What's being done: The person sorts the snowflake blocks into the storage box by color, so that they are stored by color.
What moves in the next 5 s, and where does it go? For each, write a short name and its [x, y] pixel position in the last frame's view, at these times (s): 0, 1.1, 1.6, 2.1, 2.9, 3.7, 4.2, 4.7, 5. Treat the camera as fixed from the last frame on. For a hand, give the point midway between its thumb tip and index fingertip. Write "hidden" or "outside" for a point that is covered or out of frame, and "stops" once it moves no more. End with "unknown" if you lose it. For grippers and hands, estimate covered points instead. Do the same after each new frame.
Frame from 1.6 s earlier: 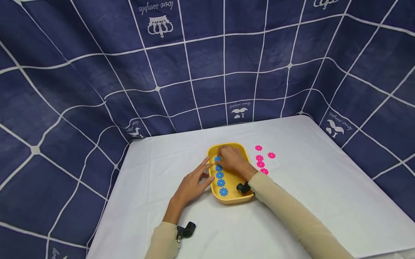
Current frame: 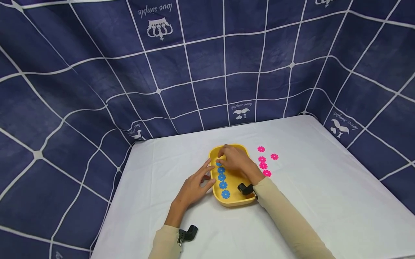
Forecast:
right hand: [215, 161] [220, 150] [236, 141] [257, 135] [266, 141] [261, 150] [261, 150] [262, 149] [263, 146]

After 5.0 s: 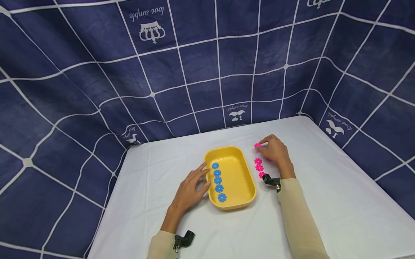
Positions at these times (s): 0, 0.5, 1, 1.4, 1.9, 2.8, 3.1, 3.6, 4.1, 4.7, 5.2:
pink snowflake block: [258, 145] [258, 140] [252, 139] [243, 140] [233, 144] [223, 152] [223, 155] [224, 157] [224, 159] [224, 163] [224, 164]
right hand: [258, 147] [258, 142] [251, 141] [242, 142] [232, 146] [222, 154] [221, 156] [222, 159] [222, 161] [221, 164] [223, 167]

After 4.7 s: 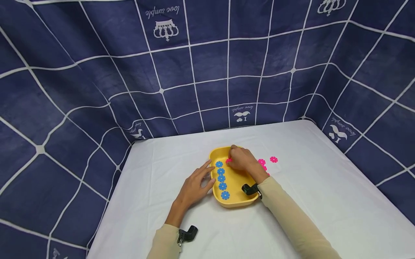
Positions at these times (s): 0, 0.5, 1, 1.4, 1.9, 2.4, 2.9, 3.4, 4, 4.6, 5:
right hand: [227, 163] [228, 165] [228, 165] [225, 162] [224, 157] [224, 157] [228, 153] [243, 146] [257, 145] [269, 147] [273, 152]

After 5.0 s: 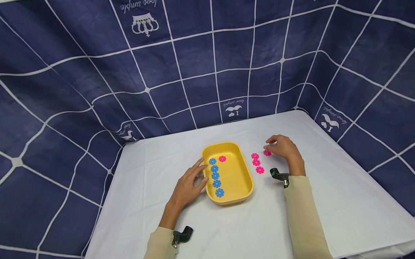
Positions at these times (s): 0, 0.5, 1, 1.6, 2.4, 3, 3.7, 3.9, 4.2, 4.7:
pink snowflake block: [267, 153] [267, 153] [266, 152] [258, 148] [248, 145] [237, 146] [222, 156] [219, 158] [218, 161] [218, 164]
right hand: [265, 146] [267, 154] [267, 153] [259, 149] [247, 147] [237, 148] [221, 157] [218, 160] [217, 163] [217, 166]

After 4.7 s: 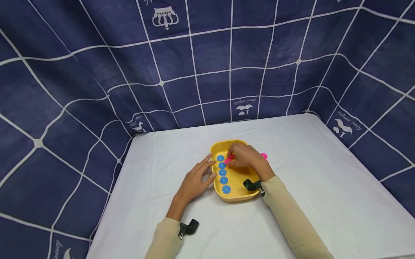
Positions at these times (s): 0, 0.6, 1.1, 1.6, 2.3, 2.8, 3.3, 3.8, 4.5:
right hand: [226, 163] [229, 166] [229, 166] [226, 164] [225, 159] [233, 154] [242, 150] [257, 146] [266, 151]

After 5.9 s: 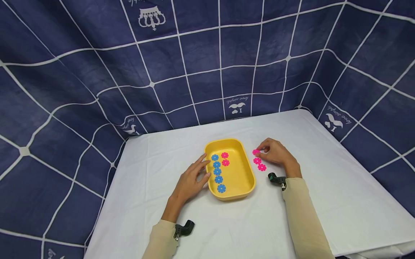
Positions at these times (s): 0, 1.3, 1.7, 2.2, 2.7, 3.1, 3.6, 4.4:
pink snowflake block: [256, 153] [249, 141] [239, 143] [228, 146] [222, 151] [220, 158] [220, 163] [224, 171]
right hand: [257, 154] [250, 142] [239, 145] [228, 149] [222, 154] [220, 160] [220, 165] [223, 172]

